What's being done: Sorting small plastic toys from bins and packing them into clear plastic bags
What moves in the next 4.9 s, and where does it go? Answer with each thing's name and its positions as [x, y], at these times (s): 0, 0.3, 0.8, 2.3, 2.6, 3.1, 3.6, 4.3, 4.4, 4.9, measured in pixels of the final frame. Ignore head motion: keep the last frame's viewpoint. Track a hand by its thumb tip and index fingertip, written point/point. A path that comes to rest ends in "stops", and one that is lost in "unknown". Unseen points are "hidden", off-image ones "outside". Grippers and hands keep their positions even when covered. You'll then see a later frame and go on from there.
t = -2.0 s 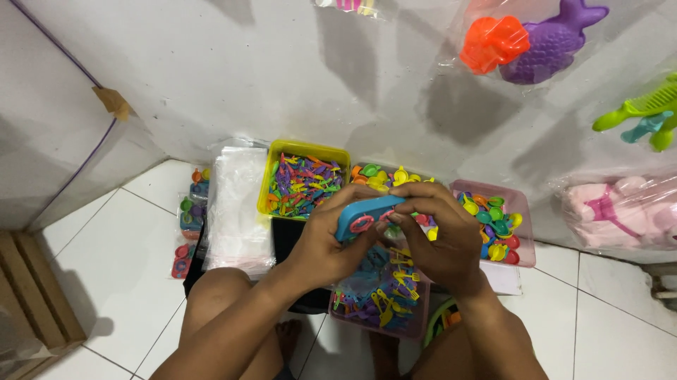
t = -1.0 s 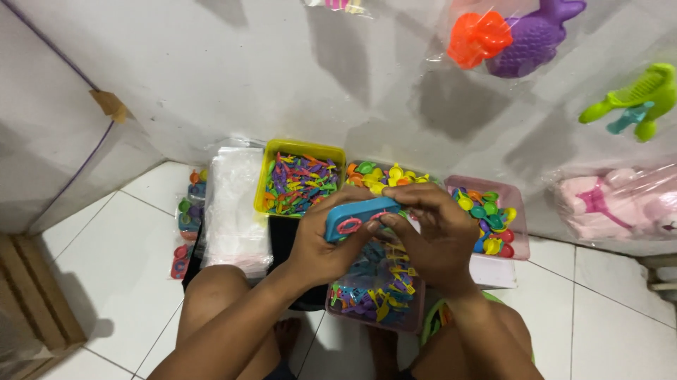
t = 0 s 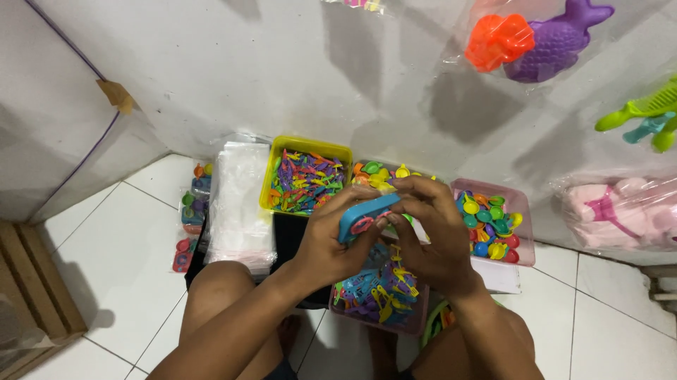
blue toy stove with pink burners: [368, 216] [367, 222] [369, 228] [395, 208] [391, 210] [389, 215] [385, 218] [386, 219] [388, 221] [385, 226]
clear plastic bag: hidden hidden [367, 203] [377, 243] [377, 241] [376, 240] [375, 244] [376, 247] [376, 248] [373, 256]
left hand: [385, 219]/[390, 207] [382, 223]/[390, 214] [388, 231]/[395, 217] [379, 213]/[384, 205] [378, 212]/[383, 208] [375, 219]/[377, 216] [377, 220]/[376, 214] [378, 219]/[376, 219] [381, 224]/[376, 219] [382, 236]/[377, 222]
right hand: [391, 209]/[389, 209] [392, 213]/[395, 215] [394, 224]/[401, 210] [386, 220]/[403, 190] [387, 215]/[395, 195] [393, 216]/[392, 202] [390, 219]/[387, 207] [388, 221]/[388, 208] [391, 219]/[391, 209] [384, 223]/[388, 217]

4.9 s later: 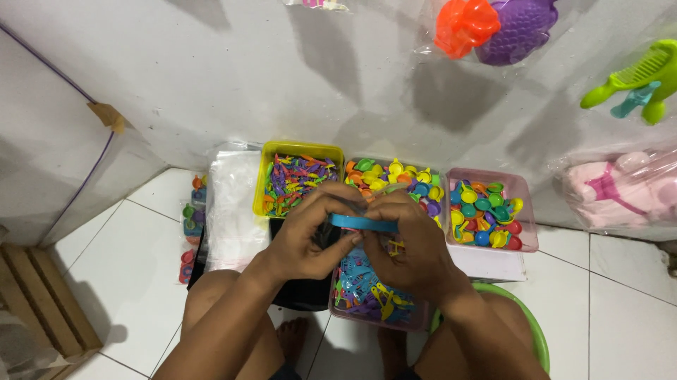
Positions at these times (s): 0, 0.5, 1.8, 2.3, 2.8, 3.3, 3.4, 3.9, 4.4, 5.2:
blue toy stove with pink burners: [364, 224] [358, 228] [368, 214] [367, 210] [379, 195] [370, 195] [367, 186] [440, 151] [410, 166] [405, 186]
clear plastic bag: [355, 254] [352, 258] [356, 249] [358, 248] [355, 230] [356, 228] [356, 223] [352, 207] [373, 220] [377, 229]
left hand: [363, 234]/[356, 221] [354, 229]/[351, 222] [361, 219]/[360, 221] [372, 224]/[363, 217] [359, 203]/[360, 193] [356, 186]/[356, 187] [348, 177]/[351, 179] [333, 177]/[303, 124] [372, 206]/[358, 157] [377, 214]/[378, 184]
right hand: [363, 221]/[365, 214] [360, 222]/[357, 218] [364, 221]/[365, 206] [366, 214]/[370, 204] [378, 200]/[379, 183] [371, 191]/[372, 172] [369, 204]/[377, 166] [449, 152]/[457, 128] [422, 163]/[432, 138] [409, 171]/[413, 151]

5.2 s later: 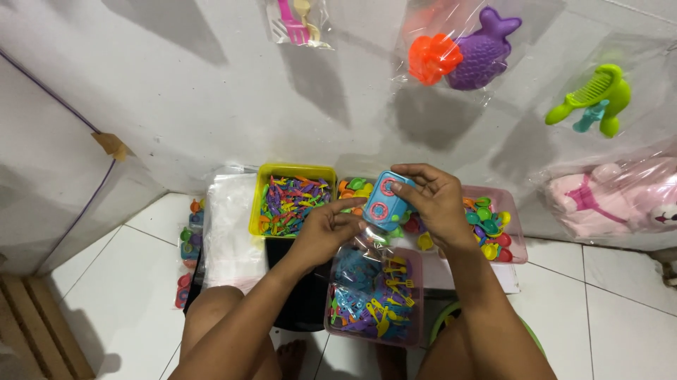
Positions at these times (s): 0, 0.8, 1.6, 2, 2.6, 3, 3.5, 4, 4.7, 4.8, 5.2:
blue toy stove with pink burners: [388, 201] [389, 205] [381, 229] [379, 229] [359, 200] [371, 219] [384, 215] [390, 222] [394, 224] [391, 228] [374, 198]
clear plastic bag: [365, 243] [363, 239] [367, 247] [361, 247] [357, 220] [359, 239] [367, 245] [369, 247] [371, 250] [368, 253] [369, 230]
left hand: [364, 228]/[364, 200] [363, 220]/[370, 216] [374, 232]/[373, 210] [372, 225]/[368, 197] [351, 201]/[344, 168] [366, 224]/[358, 183] [365, 231]/[368, 219] [362, 230]/[369, 221] [366, 225]/[369, 213] [367, 226]/[367, 213] [358, 204]/[353, 182]
right hand: [390, 187]/[394, 168] [391, 189]/[394, 173] [380, 197]/[373, 196] [379, 204]/[367, 195] [377, 201]/[375, 185] [376, 206]/[371, 188] [391, 190]/[386, 181] [395, 192]/[391, 183] [389, 200]/[386, 193] [386, 203]/[381, 194] [378, 204]/[384, 178]

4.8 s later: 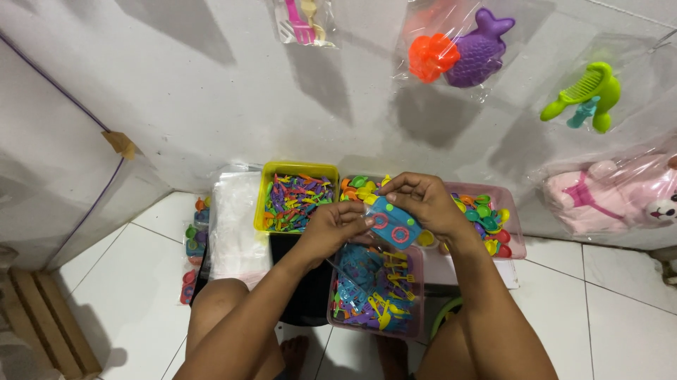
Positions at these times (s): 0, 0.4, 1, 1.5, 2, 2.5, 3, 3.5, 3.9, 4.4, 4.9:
blue toy stove with pink burners: [392, 224] [376, 195] [368, 209] [363, 219] [371, 197] [378, 206] [371, 201] [379, 208] [379, 198] [367, 198] [373, 204]
clear plastic bag: [370, 248] [372, 226] [365, 230] [363, 239] [368, 229] [374, 231] [370, 208] [377, 214] [375, 209] [367, 196] [372, 194]
left hand: [370, 222]/[369, 210] [361, 200]/[356, 179] [353, 194]/[353, 187] [352, 193]/[351, 185] [367, 206]/[352, 181] [379, 227]/[368, 191] [364, 207]/[358, 189] [364, 198]/[367, 195] [364, 187]/[364, 181] [352, 167]/[359, 167] [361, 184]/[359, 178]
right hand: [388, 200]/[384, 191] [380, 201]/[386, 176] [379, 202]/[380, 188] [378, 203]/[382, 201] [394, 184]/[396, 180] [398, 179]/[400, 189] [411, 182]/[409, 163] [397, 200]/[398, 198] [400, 186]/[399, 185] [388, 174]/[387, 177] [394, 172]/[397, 172]

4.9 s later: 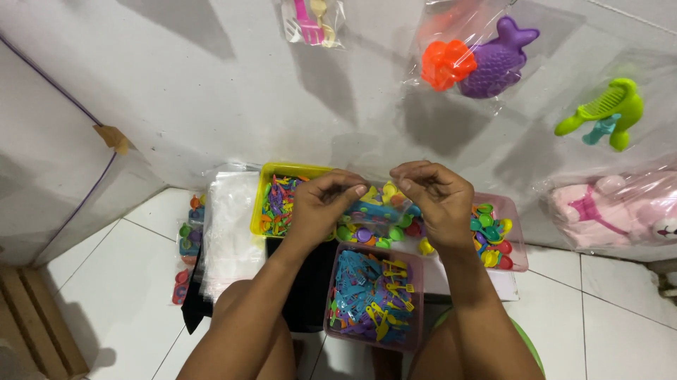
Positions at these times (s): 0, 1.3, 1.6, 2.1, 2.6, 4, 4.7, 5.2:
blue toy stove with pink burners: [378, 212] [330, 225] [330, 221] [337, 225] [344, 231] [371, 244] [367, 241] [372, 249]
clear plastic bag: [377, 203] [341, 195] [338, 198] [347, 203] [359, 210] [381, 222] [383, 220] [384, 211]
yellow toy utensil set: [398, 282] [392, 288] [391, 290] [391, 235] [436, 185] [395, 219] [398, 218] [376, 233]
left hand: [366, 191]/[364, 185] [317, 186]/[318, 178] [317, 187]/[318, 179] [328, 194]/[331, 185] [344, 202]/[347, 193] [367, 218]/[371, 209] [369, 257]/[369, 238] [376, 263]/[370, 259]
right hand: [401, 181]/[404, 181] [387, 270]/[383, 261] [388, 267]/[385, 261] [410, 231]/[404, 220] [458, 193]/[464, 178] [405, 225]/[406, 219] [421, 215]/[421, 214] [412, 226]/[431, 172]

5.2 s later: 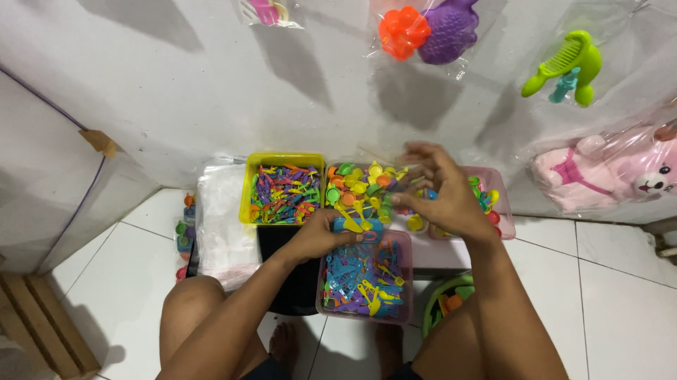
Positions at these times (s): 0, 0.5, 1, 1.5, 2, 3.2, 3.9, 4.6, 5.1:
blue toy stove with pink burners: [359, 229] [362, 228] [359, 217] [366, 232] [366, 228] [353, 215] [363, 206] [369, 209] [360, 209]
clear plastic bag: [368, 190] [360, 182] [357, 171] [377, 188] [378, 177] [352, 156] [383, 150] [368, 150] [359, 155]
yellow toy utensil set: [358, 211] [358, 204] [358, 187] [365, 213] [366, 195] [349, 174] [374, 172] [367, 169] [356, 169]
left hand: [363, 242]/[357, 239] [358, 229]/[355, 240] [367, 222]/[359, 227] [366, 243]/[368, 241] [370, 239]/[369, 233] [351, 193]/[348, 197] [369, 232]/[353, 182] [364, 214]/[358, 188] [349, 191]/[349, 189]
right hand: [393, 201]/[409, 146] [384, 212]/[383, 202] [379, 199]/[384, 185] [371, 213]/[373, 196] [362, 198]/[367, 190] [368, 198]/[372, 174] [375, 190]/[382, 181] [379, 185]/[381, 177] [371, 198]/[374, 186]

